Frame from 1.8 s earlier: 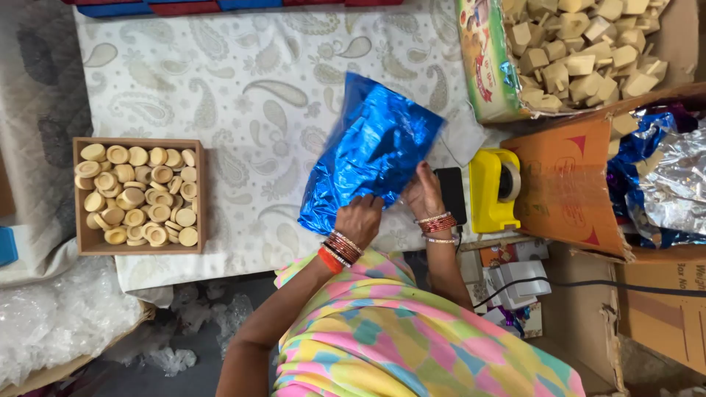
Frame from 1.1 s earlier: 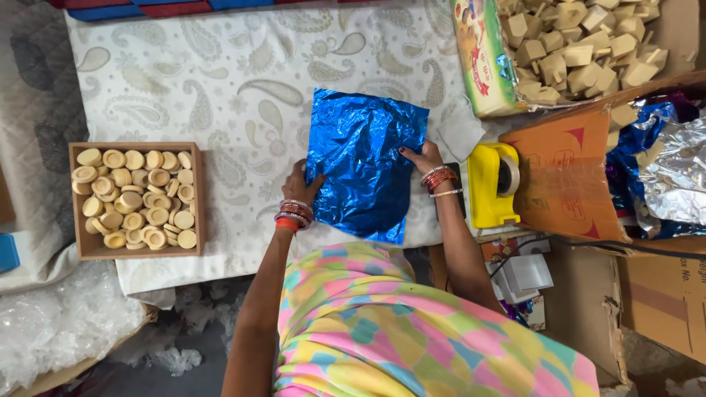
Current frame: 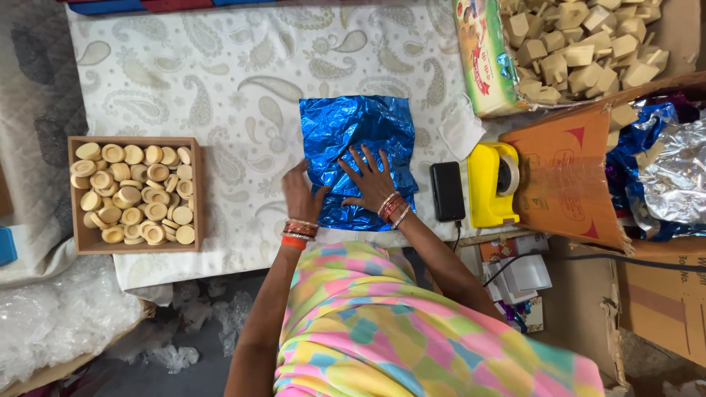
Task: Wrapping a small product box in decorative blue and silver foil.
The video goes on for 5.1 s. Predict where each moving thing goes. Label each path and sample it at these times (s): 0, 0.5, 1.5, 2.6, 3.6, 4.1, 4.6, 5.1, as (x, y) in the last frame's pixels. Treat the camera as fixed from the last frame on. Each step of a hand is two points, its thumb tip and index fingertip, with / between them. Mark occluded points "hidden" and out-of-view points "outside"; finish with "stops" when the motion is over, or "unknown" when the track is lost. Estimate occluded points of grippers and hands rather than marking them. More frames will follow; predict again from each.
blue and silver foil sheet: (357, 161) (359, 161) (360, 176) (359, 173) (350, 173) (351, 176) (355, 178) (344, 164)
small white and maroon box: hidden hidden hidden hidden (358, 165) (351, 170) (355, 172) (348, 179)
left hand: (328, 187)/(305, 160) (344, 201)/(373, 143) (371, 201)/(370, 152) (371, 181)/(363, 154) (331, 187)/(339, 185) (336, 204)/(344, 196) (340, 192)/(348, 165) (349, 196)/(337, 175)
right hand: (342, 207)/(340, 161) (343, 203)/(344, 168) (360, 216)/(357, 208) (393, 191)/(358, 195) (410, 149)/(376, 153) (419, 128)/(387, 147) (361, 136)/(361, 136) (343, 107)/(340, 101)

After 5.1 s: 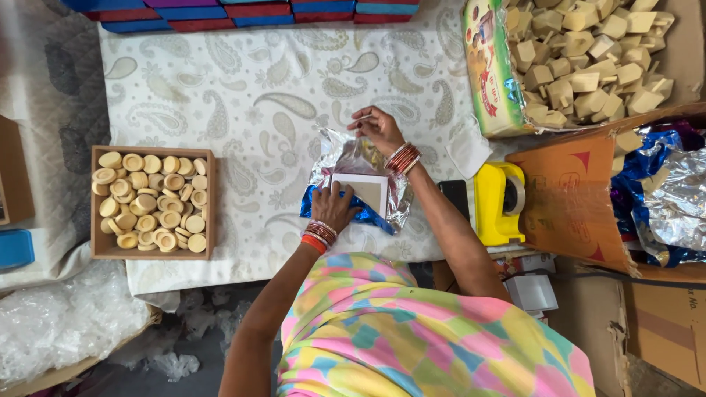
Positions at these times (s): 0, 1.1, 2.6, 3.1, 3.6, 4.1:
left hand: (360, 211)/(349, 189) (318, 161)/(314, 157) (319, 146)/(308, 150) (330, 167)/(316, 146) (327, 252)/(331, 235) (325, 228)/(326, 224)
right hand: (358, 124)/(354, 119) (397, 139)/(401, 132) (355, 219)/(344, 165) (353, 226)/(346, 174) (384, 252)/(364, 225) (382, 243)/(371, 225)

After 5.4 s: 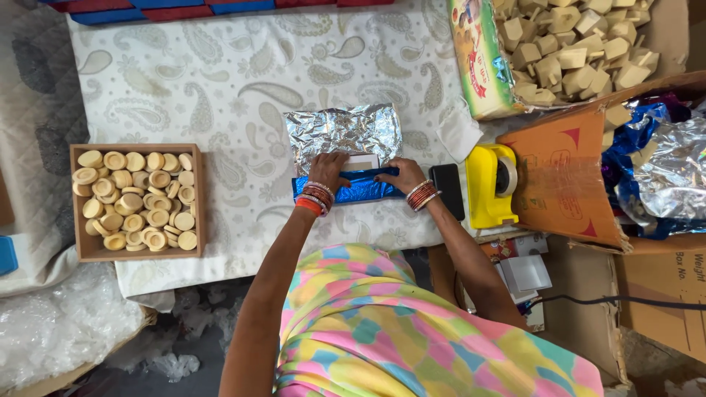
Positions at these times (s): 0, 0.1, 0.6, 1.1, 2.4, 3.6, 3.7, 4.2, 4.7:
blue and silver foil sheet: (345, 156) (345, 156) (344, 157) (344, 159) (344, 158) (345, 162) (347, 163) (347, 180) (349, 179)
left hand: (349, 185)/(347, 155) (349, 187)/(347, 159) (344, 181)/(343, 160) (343, 181)/(344, 161) (337, 185)/(342, 161) (338, 181)/(306, 153) (340, 178)/(291, 152) (340, 175)/(275, 141) (311, 176)/(279, 142)
right hand: (375, 180)/(386, 169) (375, 180)/(387, 169) (351, 219)/(350, 199) (392, 183)/(401, 158) (353, 177)/(345, 175) (336, 130)/(338, 121) (340, 135)/(336, 121) (345, 178)/(336, 166) (343, 188)/(338, 185)

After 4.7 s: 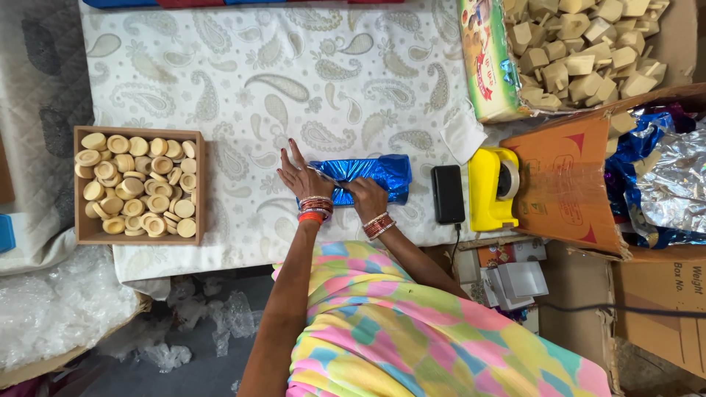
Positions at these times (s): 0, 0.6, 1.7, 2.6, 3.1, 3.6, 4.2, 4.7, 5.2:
left hand: (318, 175)/(289, 140) (302, 172)/(311, 173) (340, 177)/(352, 172) (342, 197)/(353, 184) (338, 197)/(348, 187) (337, 197)/(347, 184) (341, 197)/(349, 186) stops
right hand: (350, 188)/(345, 186) (348, 190)/(342, 189) (355, 208)/(344, 195) (352, 208)/(347, 200) (353, 204)/(349, 193) (365, 212)/(362, 191) (365, 211)/(362, 192) (358, 257)/(366, 228) (375, 210)/(376, 203)

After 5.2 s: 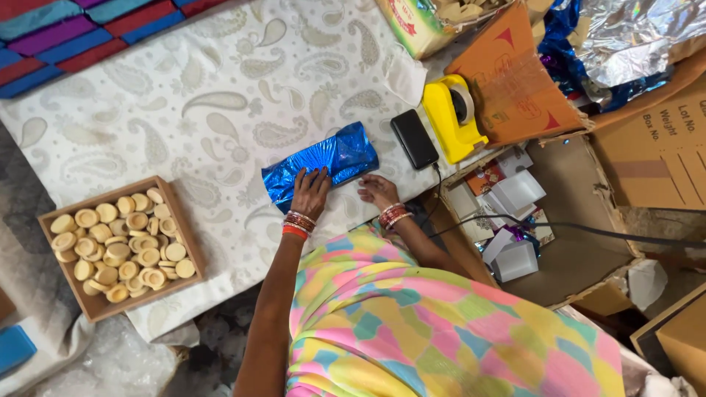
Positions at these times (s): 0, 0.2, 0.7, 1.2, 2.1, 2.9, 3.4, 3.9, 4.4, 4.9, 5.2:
blue and silver foil sheet: (321, 167) (318, 165) (310, 157) stops
piece of clear tape: hidden hidden hidden hidden hidden hidden hidden (486, 138) (482, 143) (482, 143) (434, 151)
left hand: (323, 188)/(328, 177) (321, 188)/(329, 173) (310, 182)/(320, 165) (310, 181)/(318, 166) (311, 174)/(320, 162) (314, 176)/(323, 163) stops
right hand: (365, 184)/(364, 177) (361, 176)/(363, 168) (384, 179)/(382, 171) (376, 148)/(375, 144) (501, 136)/(503, 127) (479, 130)/(479, 135) (483, 126)/(484, 122) (492, 144)/(501, 132) (486, 145)/(493, 139) (507, 132)/(493, 138) (481, 160)/(488, 158)

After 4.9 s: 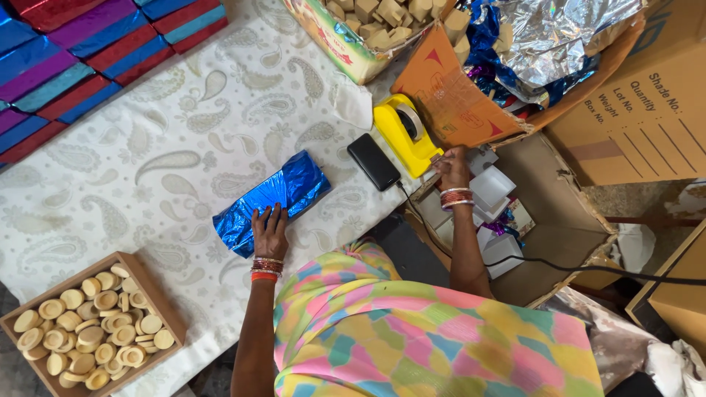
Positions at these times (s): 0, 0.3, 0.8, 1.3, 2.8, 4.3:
piece of clear tape: (437, 160) (390, 178) (293, 214) (295, 200) hidden hidden
left hand: (278, 224)/(284, 210) (279, 226)/(285, 210) (285, 227)/(290, 211) (288, 228)/(292, 209) (288, 224)/(289, 203) (265, 197)/(259, 179)
right hand: (457, 146)/(446, 153) (440, 176)/(446, 172) (304, 220)/(298, 213) (296, 199)/(294, 195) (291, 202)/(302, 192) (308, 203)/(310, 201)

